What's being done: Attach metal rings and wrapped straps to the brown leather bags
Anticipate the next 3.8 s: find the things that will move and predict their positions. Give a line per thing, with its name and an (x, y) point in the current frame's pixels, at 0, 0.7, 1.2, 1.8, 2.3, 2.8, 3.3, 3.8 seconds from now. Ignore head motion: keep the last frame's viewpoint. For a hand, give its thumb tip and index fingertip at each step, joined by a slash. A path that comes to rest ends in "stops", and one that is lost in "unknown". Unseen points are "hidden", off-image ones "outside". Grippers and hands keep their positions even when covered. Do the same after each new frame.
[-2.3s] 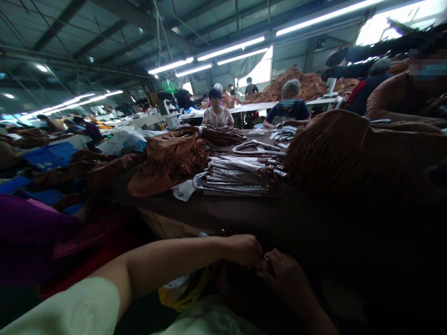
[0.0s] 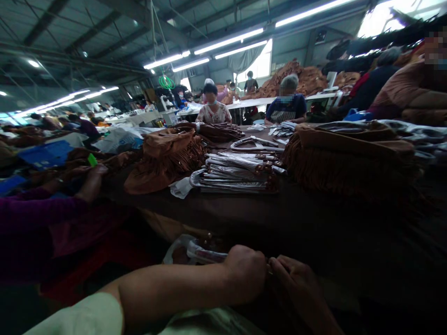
brown fringed leather bag: (269, 307) (266, 308) (275, 316) (248, 287) (245, 282) (261, 302) (278, 318) (251, 295)
white wrapped strap: (208, 254) (202, 253) (210, 260) (225, 242) (237, 228) (226, 228) (222, 242) (215, 229)
left hand: (261, 275)/(257, 277) (274, 274)/(261, 282) (280, 280)/(269, 286) (275, 256)/(266, 259) (270, 264)/(257, 258) (266, 263)/(261, 264) (271, 283)/(265, 280) (266, 279)/(260, 274)
right hand: (271, 258)/(280, 279) (274, 261)/(282, 281) (281, 263)/(288, 281) (273, 263)/(271, 248) (265, 270)/(267, 274) (266, 264)/(271, 275) (268, 273)/(275, 287) (268, 278)/(277, 287)

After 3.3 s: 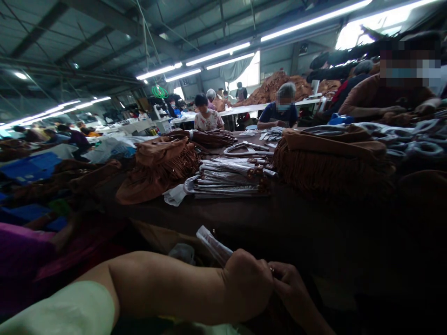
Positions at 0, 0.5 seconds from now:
brown fringed leather bag: (272, 318) (245, 297)
white wrapped strap: (217, 247) (209, 234)

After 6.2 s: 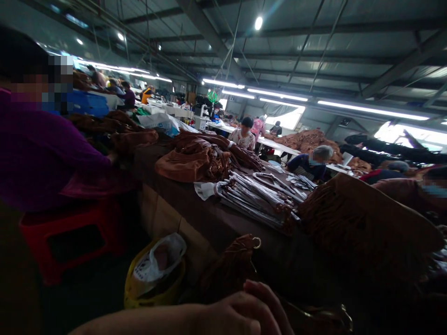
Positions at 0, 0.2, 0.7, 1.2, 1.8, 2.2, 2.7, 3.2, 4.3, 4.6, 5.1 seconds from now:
brown fringed leather bag: (234, 272) (234, 272) (234, 272) (234, 272) (230, 279) (230, 286) (229, 296) (230, 299) (235, 304) (234, 305) (232, 307)
gold metal ring: (256, 243) (256, 243) (256, 243) (255, 244) (253, 246) (249, 247) (249, 257) (252, 259) (256, 260) (256, 262) (252, 263)
left hand: (257, 313)/(271, 330) (285, 289)/(299, 283) (304, 325)/(313, 305) (286, 259)/(297, 252) (255, 270)/(253, 235) (256, 275)/(254, 238) (251, 285)/(256, 252) (253, 281)/(258, 257) (255, 285)/(255, 266) (256, 289)/(253, 269) (253, 291)/(253, 268)

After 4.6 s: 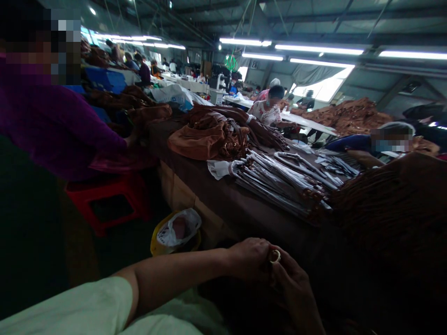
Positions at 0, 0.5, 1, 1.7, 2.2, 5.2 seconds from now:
gold metal ring: (275, 256) (271, 256) (269, 254) (270, 267) (272, 271) hidden
right hand: (273, 262)/(270, 248) (268, 261)/(266, 249) (272, 259)/(271, 255) (275, 256)/(267, 267) (271, 262)/(266, 268) (288, 172)/(289, 176)

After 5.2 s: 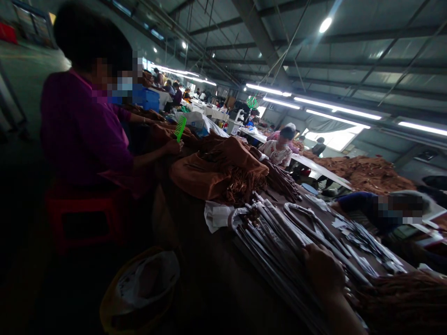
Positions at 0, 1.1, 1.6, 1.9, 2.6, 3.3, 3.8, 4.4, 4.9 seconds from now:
white wrapped strap: (318, 259) (292, 325) outside outside outside outside outside outside outside

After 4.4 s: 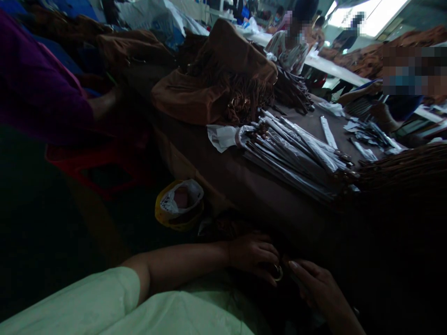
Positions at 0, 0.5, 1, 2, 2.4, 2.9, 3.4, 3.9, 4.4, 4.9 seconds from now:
brown fringed leather bag: (255, 284) (253, 286) (256, 295) (261, 301) (260, 303) (260, 305) (258, 303) (265, 307) (266, 313) (266, 311)
gold metal ring: (277, 273) (276, 274) (275, 286) (282, 286) (285, 286) (281, 285) (290, 309) (285, 302) (290, 315) (289, 303)
white wrapped strap: (297, 287) (298, 292) (290, 321) (293, 329) (296, 328) (294, 331) outside outside outside outside
left hand: (276, 294)/(280, 274) (275, 295)/(277, 277) (271, 304)/(277, 285) unknown
right hand: (290, 261)/(286, 269) (285, 263)/(286, 279) (284, 280)/(300, 299) (280, 282)/(285, 300) (293, 284)/(290, 299) (287, 294)/(289, 311) (303, 308)/(298, 320) (288, 298)/(291, 312) (306, 312)/(296, 324) (294, 310)/(288, 322)

